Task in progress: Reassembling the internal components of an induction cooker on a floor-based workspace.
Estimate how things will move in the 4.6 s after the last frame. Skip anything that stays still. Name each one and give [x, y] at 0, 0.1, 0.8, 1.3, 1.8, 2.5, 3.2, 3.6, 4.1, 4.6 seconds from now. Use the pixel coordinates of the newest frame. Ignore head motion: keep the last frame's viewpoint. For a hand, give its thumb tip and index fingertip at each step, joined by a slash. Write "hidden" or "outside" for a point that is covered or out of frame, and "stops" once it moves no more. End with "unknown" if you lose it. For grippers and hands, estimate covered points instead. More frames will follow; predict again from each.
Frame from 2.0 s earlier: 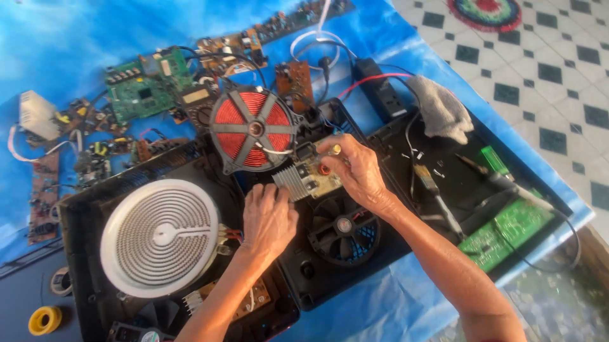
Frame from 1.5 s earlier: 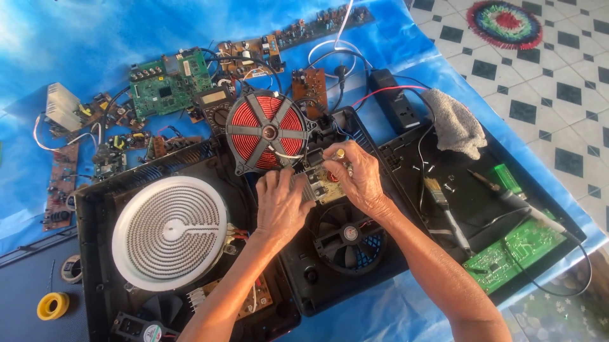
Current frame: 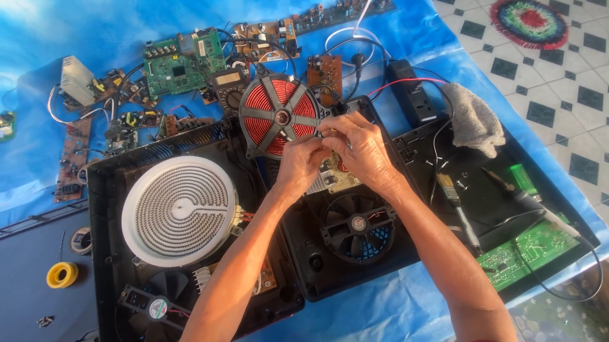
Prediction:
small screwdriver with yellow cap: [321, 134] [321, 134] [317, 135] [327, 129] [329, 127] [325, 122] hidden hidden hidden [321, 132]
left hand: [334, 149]/[333, 151] [330, 146]/[331, 151] [323, 146]/[317, 151] [321, 149]/[324, 154] [329, 148]/[313, 153] [333, 148]/[324, 145] [321, 149]/[324, 153] stops
right hand: [321, 140]/[322, 132] [316, 142]/[325, 131] [311, 141]/[309, 132] [313, 130]/[324, 125] [327, 138]/[326, 120] [315, 133]/[317, 110] [314, 135]/[314, 119] [314, 136]/[319, 123] [320, 133]/[311, 125] [316, 135]/[319, 120]

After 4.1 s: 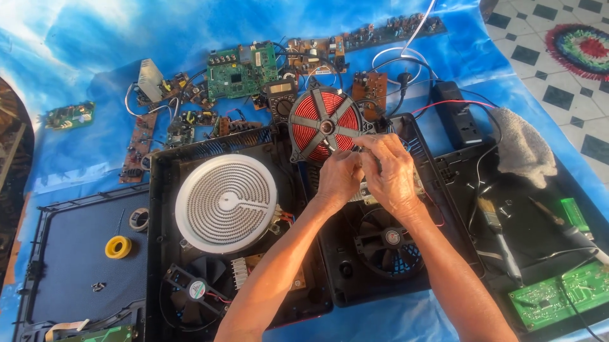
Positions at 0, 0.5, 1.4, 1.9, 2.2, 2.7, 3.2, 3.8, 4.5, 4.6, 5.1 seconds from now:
right hand: [360, 147]/[352, 139] [356, 149]/[360, 135] [365, 146]/[363, 130] [364, 147]/[358, 136] [363, 144]/[357, 134] [352, 142]/[359, 135] [357, 141]/[361, 135] [362, 146]/[360, 135] [359, 153]/[362, 138] [362, 151]/[363, 137] [371, 152]/[363, 138]

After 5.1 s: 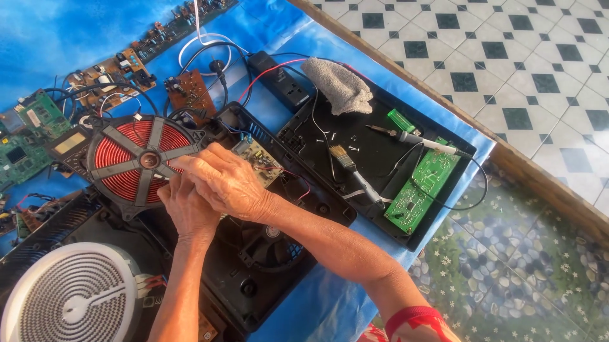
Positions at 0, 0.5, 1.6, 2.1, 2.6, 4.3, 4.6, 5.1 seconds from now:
small screwdriver with yellow cap: hidden hidden hidden [188, 165] [200, 153] [231, 146] [216, 159] [215, 166]
left hand: [213, 181]/[212, 184] [209, 184]/[208, 185] [208, 184]/[205, 189] [215, 188]/[208, 188] [218, 188]/[210, 188] [160, 302]/[175, 301] [202, 205]/[202, 190] [216, 189]/[224, 183]
right hand: [192, 172]/[176, 161] [170, 177]/[161, 157] [176, 181]/[153, 167] [179, 174]/[172, 158] [199, 163]/[182, 143] [212, 160]/[218, 149] [202, 175]/[203, 165] [199, 180]/[206, 169]

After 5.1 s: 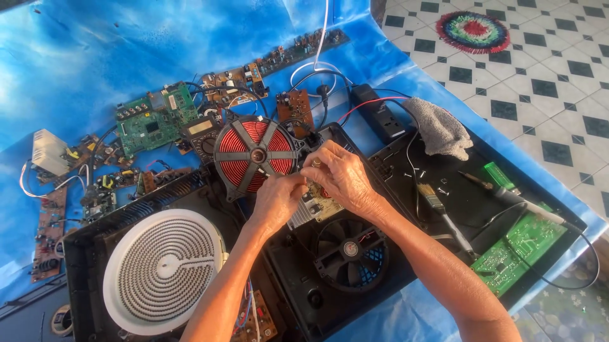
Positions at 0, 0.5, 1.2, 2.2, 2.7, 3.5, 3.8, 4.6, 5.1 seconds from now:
small screwdriver with yellow cap: [316, 163] [316, 163] [315, 163] [312, 168] [308, 167] hidden hidden hidden [334, 159]
left hand: [301, 188]/[307, 184] [302, 188]/[306, 187] [302, 187]/[303, 189] [300, 191]/[300, 191] [302, 191]/[301, 192] [299, 187]/[297, 190] [302, 189]/[298, 191] [299, 191]/[294, 191] [303, 176]/[304, 178]
right hand: [301, 172]/[307, 165] [301, 171]/[308, 166] [300, 173]/[307, 167] [298, 178]/[305, 171] [296, 177]/[299, 163] [294, 168]/[293, 153] [298, 166]/[297, 151] [304, 167]/[297, 160] [337, 172]/[323, 154]

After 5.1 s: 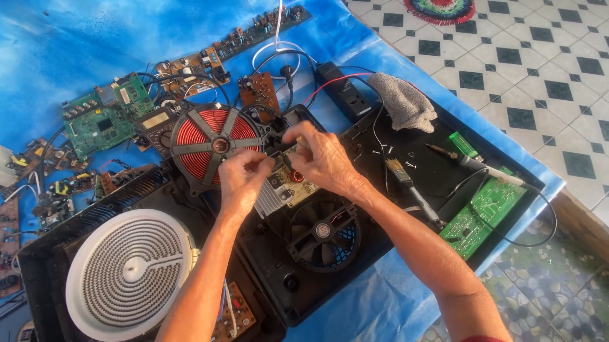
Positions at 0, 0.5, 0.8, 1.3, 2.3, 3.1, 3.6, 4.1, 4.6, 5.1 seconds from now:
small screwdriver with yellow cap: [300, 143] [299, 160] [344, 148] [394, 135] [312, 146] [284, 161] [278, 165] stops
left hand: [272, 162]/[272, 164] [279, 164]/[281, 167] [287, 173]/[281, 170] [260, 201]/[266, 168] [282, 171]/[290, 163] [286, 185]/[287, 187] [283, 187]/[283, 187] stops
right hand: [304, 156]/[288, 137] [283, 170]/[287, 162] [345, 155]/[347, 150] [401, 144]/[401, 138] [297, 160]/[298, 155] [271, 176]/[272, 167] [267, 179]/[269, 171] [268, 179]/[269, 172] [270, 179]/[271, 172] [269, 177]/[270, 161]

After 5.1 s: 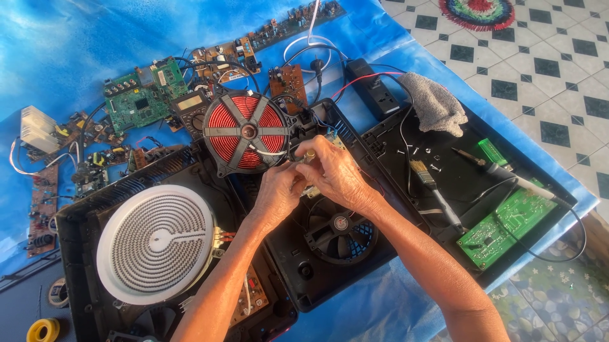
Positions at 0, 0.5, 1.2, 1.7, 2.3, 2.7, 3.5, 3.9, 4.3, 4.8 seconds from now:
small screwdriver with yellow cap: [308, 156] [303, 157] [302, 158] [292, 154] [292, 151] [290, 154] [295, 156] [298, 157] stops
left hand: [308, 179]/[308, 182] [308, 178]/[305, 177] [303, 179]/[297, 180] [301, 175]/[296, 180] [299, 179]/[294, 181] [300, 177]/[294, 184] [307, 176]/[302, 171] [306, 179]/[302, 175] [305, 180]/[301, 174] [303, 179]/[300, 181]
right hand: [296, 167]/[299, 152] [288, 170]/[296, 153] [285, 171]/[291, 143] [286, 161]/[283, 145] [288, 162]/[288, 150] [287, 160]/[283, 143] [289, 160]/[283, 148] [294, 160]/[295, 144] [294, 157]/[294, 140] [296, 157]/[288, 146]

